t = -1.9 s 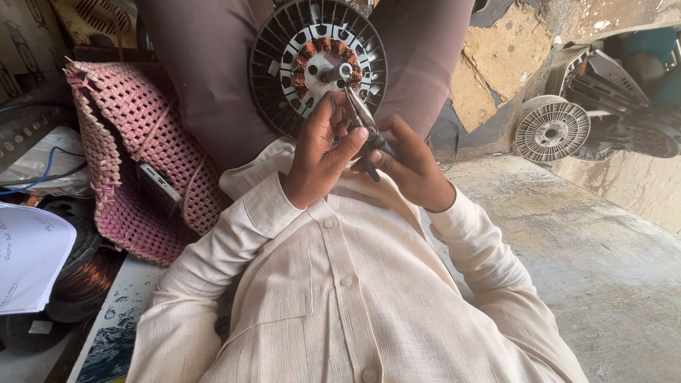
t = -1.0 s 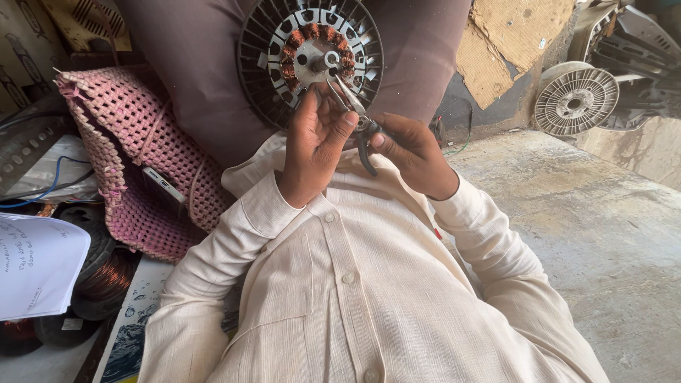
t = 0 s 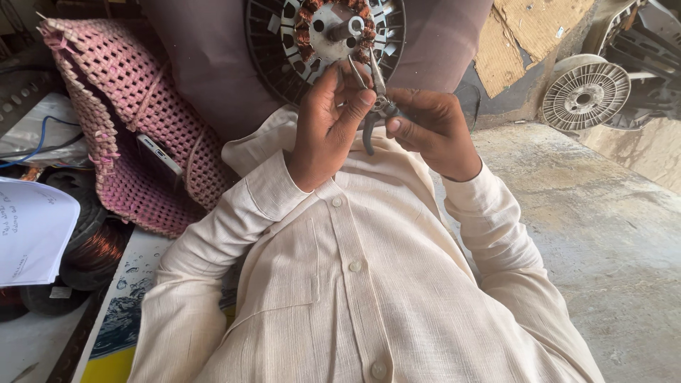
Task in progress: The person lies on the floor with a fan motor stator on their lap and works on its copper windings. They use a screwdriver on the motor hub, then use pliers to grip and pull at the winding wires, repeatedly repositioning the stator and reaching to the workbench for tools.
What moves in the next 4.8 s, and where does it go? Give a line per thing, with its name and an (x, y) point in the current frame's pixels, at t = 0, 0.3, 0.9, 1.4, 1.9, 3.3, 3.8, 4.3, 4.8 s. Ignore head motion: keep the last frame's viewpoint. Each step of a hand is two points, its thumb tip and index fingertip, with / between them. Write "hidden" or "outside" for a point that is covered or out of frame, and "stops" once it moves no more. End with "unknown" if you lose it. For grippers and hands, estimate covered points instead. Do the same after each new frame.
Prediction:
needle-nose pliers with grey-blue handles: (380, 102) (378, 104) (386, 86) (398, 87) (396, 82) (442, 84) (445, 65) (425, 48) (430, 48)
fan motor stator with copper windings on black round base: (333, 31) (333, 31) (333, 31) (333, 31) (333, 31) (333, 31) (333, 31) (343, 16) (342, 19)
left hand: (372, 96)/(370, 82) (371, 97)/(368, 82) (375, 108)/(368, 59) (382, 102)/(376, 55) (385, 100)/(375, 55) (428, 77)/(424, 52) (341, 32)/(321, 7) outside outside
right hand: (392, 126)/(380, 97) (386, 123)/(376, 95) (396, 103)/(404, 90) (414, 104)/(425, 92) (406, 101)/(419, 88) (468, 147)/(427, 97) (467, 108)/(447, 84) (457, 85)/(442, 61) (459, 85)/(444, 63)

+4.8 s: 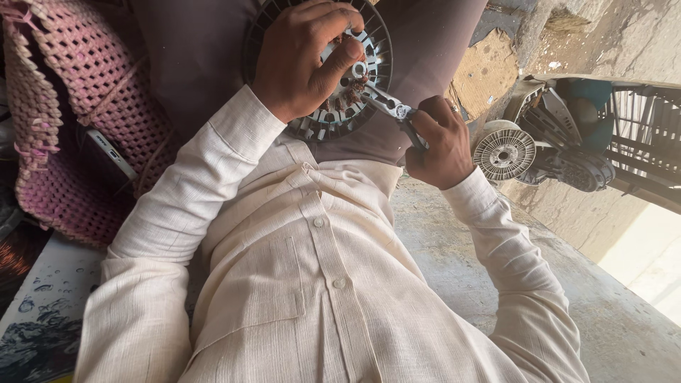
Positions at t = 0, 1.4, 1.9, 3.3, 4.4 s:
needle-nose pliers with grey-blue handles: (400, 111) (374, 119) (370, 111) (379, 106) (367, 111)
fan motor stator with copper windings on black round base: (334, 77) (325, 75) (323, 78) (326, 78) (317, 79)
left hand: (356, 50)/(355, 32) (353, 50)/(354, 24) (372, 54)/(366, 22) (366, 52)/(360, 42) (345, 102)/(342, 31)
right hand: (420, 145)/(411, 126) (385, 159)/(374, 144) (379, 138)/(369, 113) (394, 140)/(395, 119) (392, 142)/(391, 119)

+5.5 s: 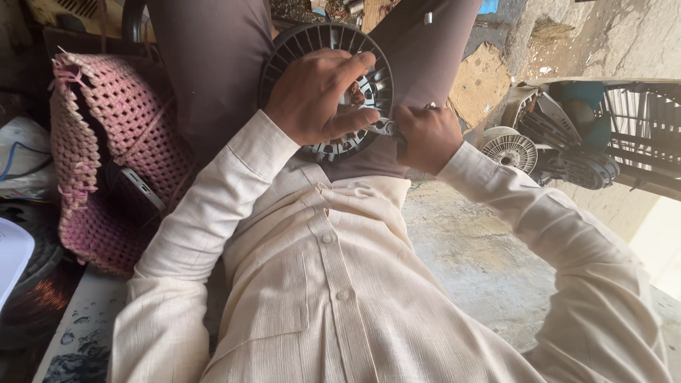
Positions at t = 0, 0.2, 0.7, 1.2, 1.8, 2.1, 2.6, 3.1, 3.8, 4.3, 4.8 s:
needle-nose pliers with grey-blue handles: (385, 127) (389, 123) (396, 115) (417, 121) (385, 165) (378, 162) (366, 155) (374, 157) (362, 156) (377, 136) outside
left hand: (377, 119)/(371, 58) (377, 105)/(371, 59) (372, 108)/(366, 67) (378, 130)/(377, 83) (381, 164)/(377, 119) (372, 158)/(363, 114) (364, 154)/(353, 117) (372, 170)/(352, 132) (360, 166)/(331, 163) (371, 143)/(336, 151) outside
right hand: (405, 139)/(404, 127) (407, 120)/(406, 111) (389, 106)/(413, 114) (400, 170)/(406, 147) (394, 214)/(363, 184) (386, 216)/(351, 180) (369, 171)/(367, 165) (387, 168)/(391, 157) (368, 167)/(375, 155) (384, 142)/(391, 133) outside

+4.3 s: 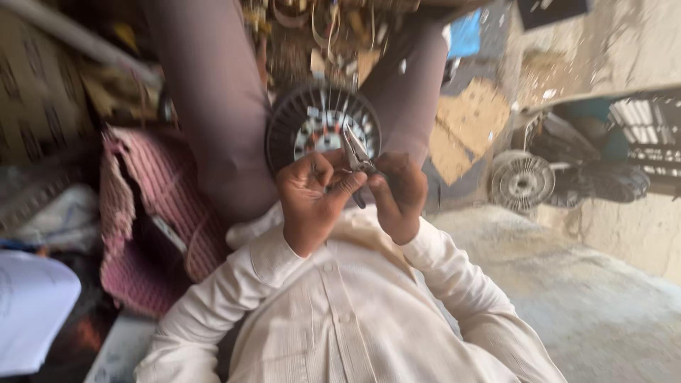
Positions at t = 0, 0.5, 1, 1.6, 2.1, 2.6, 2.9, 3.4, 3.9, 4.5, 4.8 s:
needle-nose pliers with grey-blue handles: (364, 167) outside outside outside outside outside outside outside outside outside outside
left hand: (358, 173)/(327, 184) outside outside outside outside outside outside outside outside outside outside
right hand: (373, 172)/(378, 163) outside outside outside outside outside outside outside outside outside outside

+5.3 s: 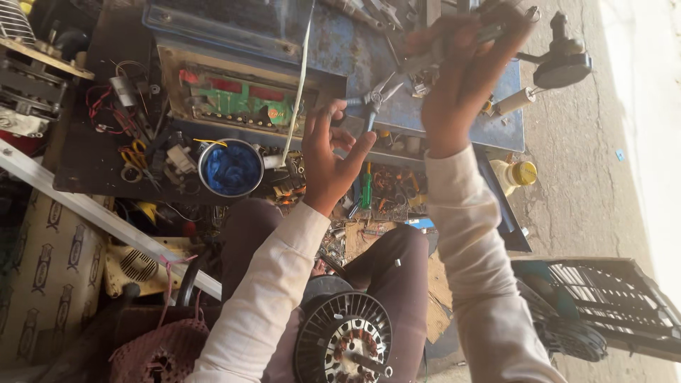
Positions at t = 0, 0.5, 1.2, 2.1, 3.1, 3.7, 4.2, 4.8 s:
needle-nose pliers with grey-blue handles: (373, 99) (372, 97) (370, 99) (390, 162) outside outside outside outside
heavy metal hand tool: (452, 48) (407, 53) (387, 36) (402, 71) hidden hidden hidden hidden
left hand: (371, 135)/(345, 103) (365, 134)/(343, 103) (332, 113)/(333, 110) (358, 187)/(353, 181) outside outside outside outside
right hand: (438, 36)/(461, 8) (402, 39)/(414, 24) (388, 51)/(385, 41) (393, 172)/(377, 166) outside outside outside outside

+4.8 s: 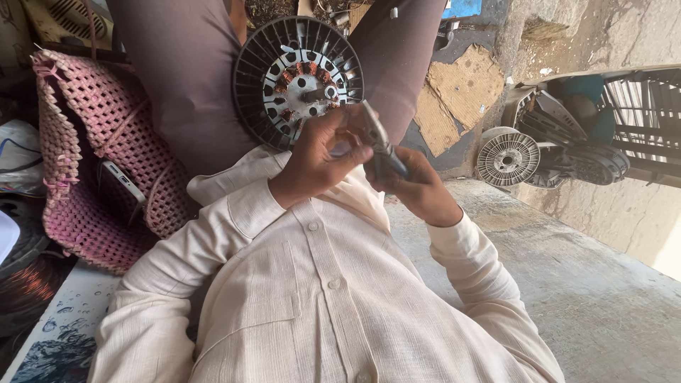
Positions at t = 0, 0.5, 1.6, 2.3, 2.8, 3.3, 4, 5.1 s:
needle-nose pliers with grey-blue handles: (381, 145) (376, 151) (374, 148) (378, 115) (365, 103) (365, 112) (360, 121) (358, 122)
left hand: (371, 149)/(376, 124) (372, 152)/(370, 116) (368, 141)/(363, 120) (313, 82)/(318, 33) (326, 90)/(323, 53) (332, 92)/(327, 64) (325, 93)/(323, 67) (352, 126)/(332, 148)
right hand: (379, 185)/(375, 175) (388, 194)/(385, 189) (375, 175)/(366, 159) (404, 137)/(395, 121) (392, 135)/(387, 110) (391, 145)/(390, 123) (369, 160)/(367, 130) (367, 158)/(369, 136)

